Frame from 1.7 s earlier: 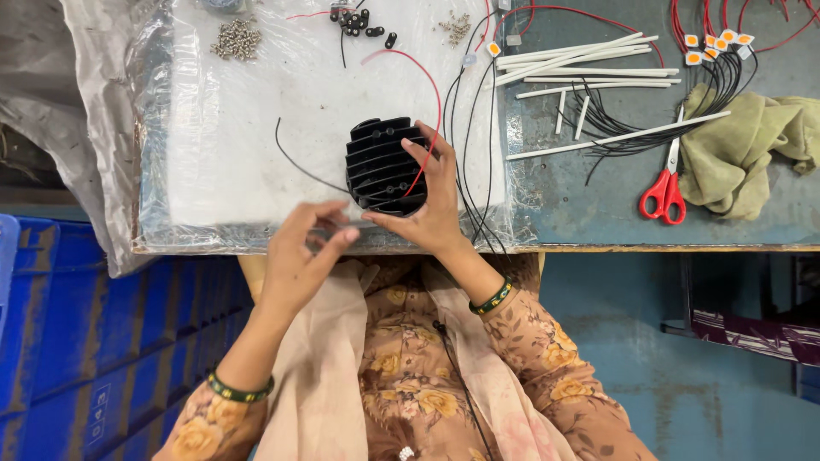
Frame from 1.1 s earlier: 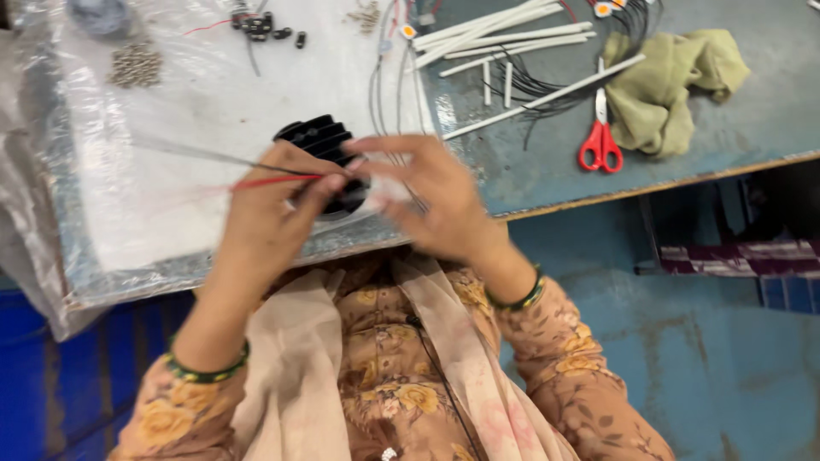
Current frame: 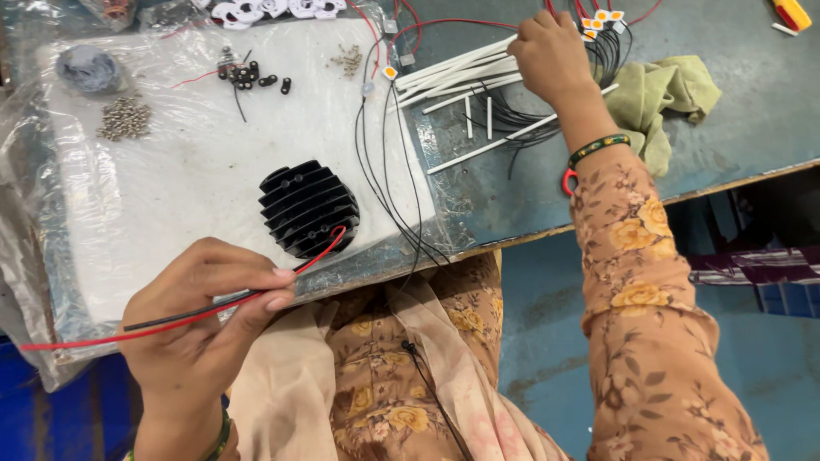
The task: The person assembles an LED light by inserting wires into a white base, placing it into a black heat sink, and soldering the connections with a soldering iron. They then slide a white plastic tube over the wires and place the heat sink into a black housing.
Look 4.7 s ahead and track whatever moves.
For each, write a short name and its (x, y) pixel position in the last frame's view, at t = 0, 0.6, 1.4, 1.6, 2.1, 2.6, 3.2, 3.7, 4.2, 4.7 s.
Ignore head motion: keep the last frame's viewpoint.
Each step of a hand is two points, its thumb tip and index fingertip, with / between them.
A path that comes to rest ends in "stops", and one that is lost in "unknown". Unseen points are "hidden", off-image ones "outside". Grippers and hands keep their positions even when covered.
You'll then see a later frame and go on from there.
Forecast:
long white plastic tube: hidden hidden (635, 20) (724, 8) (698, 19) (750, 29) (712, 47) (768, 72) (748, 82) (660, 142)
red and black wire pair: (199, 314) (222, 303) (470, 188) (472, 194) (472, 193) (472, 189) (471, 184) (471, 178) (471, 172) (446, 181)
left hand: (291, 292)/(272, 273) (303, 280)/(291, 263) (450, 217)/(473, 188) (451, 220)/(474, 195) (451, 219)/(474, 195) (451, 215)/(473, 191) (457, 208)/(476, 182) (454, 203)/(476, 187) (455, 197)/(471, 175) (431, 226)/(420, 144)
right hand: (516, 47)/(508, 52) (521, 34)/(521, 39) (623, 41)/(612, 18) (708, 30)/(680, 16) (675, 48)/(654, 24) (714, 60)/(685, 47) (643, 95)/(633, 67) (627, 125)/(642, 97) (629, 127)/(642, 98) (514, 162)/(554, 142)

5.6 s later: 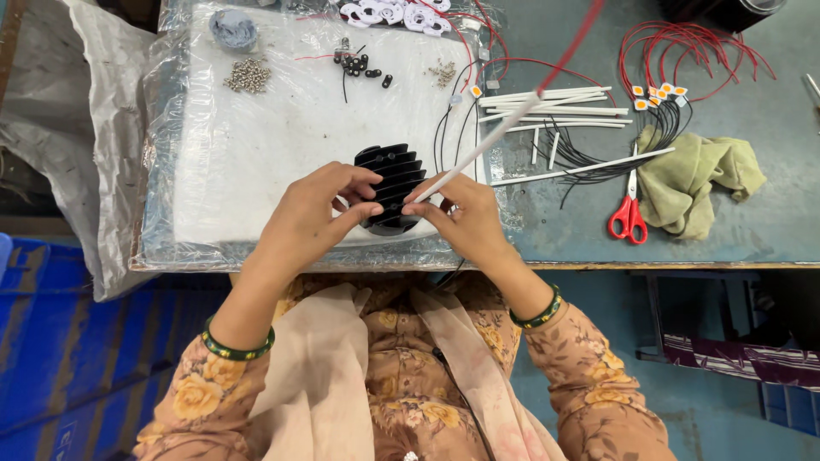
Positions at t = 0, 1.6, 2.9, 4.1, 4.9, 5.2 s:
black finned heat sink: (389, 188) hidden (388, 184) (591, 181) (459, 220) (455, 220)
long white plastic tube: (477, 152) hidden (411, 122) (485, 74) (363, 170) (363, 173)
red and black wire pair: (553, 74) hidden hidden hidden (319, 144) (319, 145)
left hand: (381, 210)/(380, 177) (489, 110)/(496, 82) unknown
right hand: (409, 209)/(414, 198) (428, 237)/(427, 212) (408, 256)/(405, 202) (596, 183)/(532, 140) (500, 216)/(444, 203) (502, 220)/(442, 206)

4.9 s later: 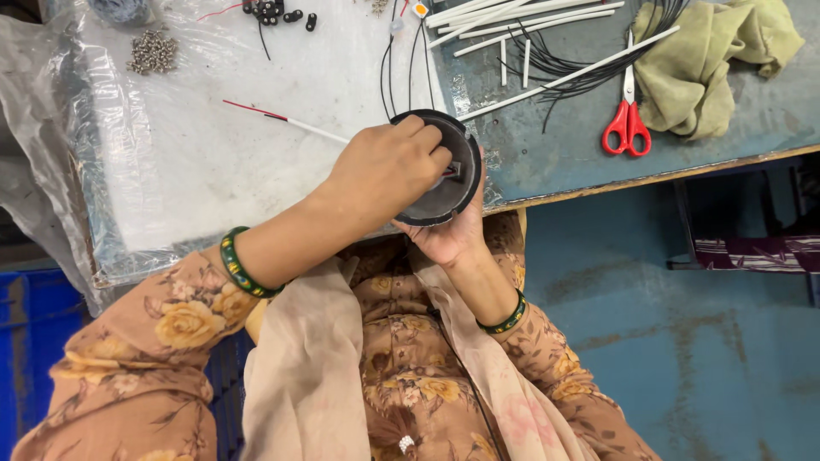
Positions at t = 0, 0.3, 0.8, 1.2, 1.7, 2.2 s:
black finned heat sink: (436, 168) (432, 168) (430, 155) (416, 151) (412, 154) (407, 154)
left hand: (428, 171)/(427, 165) (424, 169)/(424, 159) (403, 164)/(422, 134) (413, 180)/(422, 140) (403, 178)/(409, 142) (395, 173)/(402, 136)

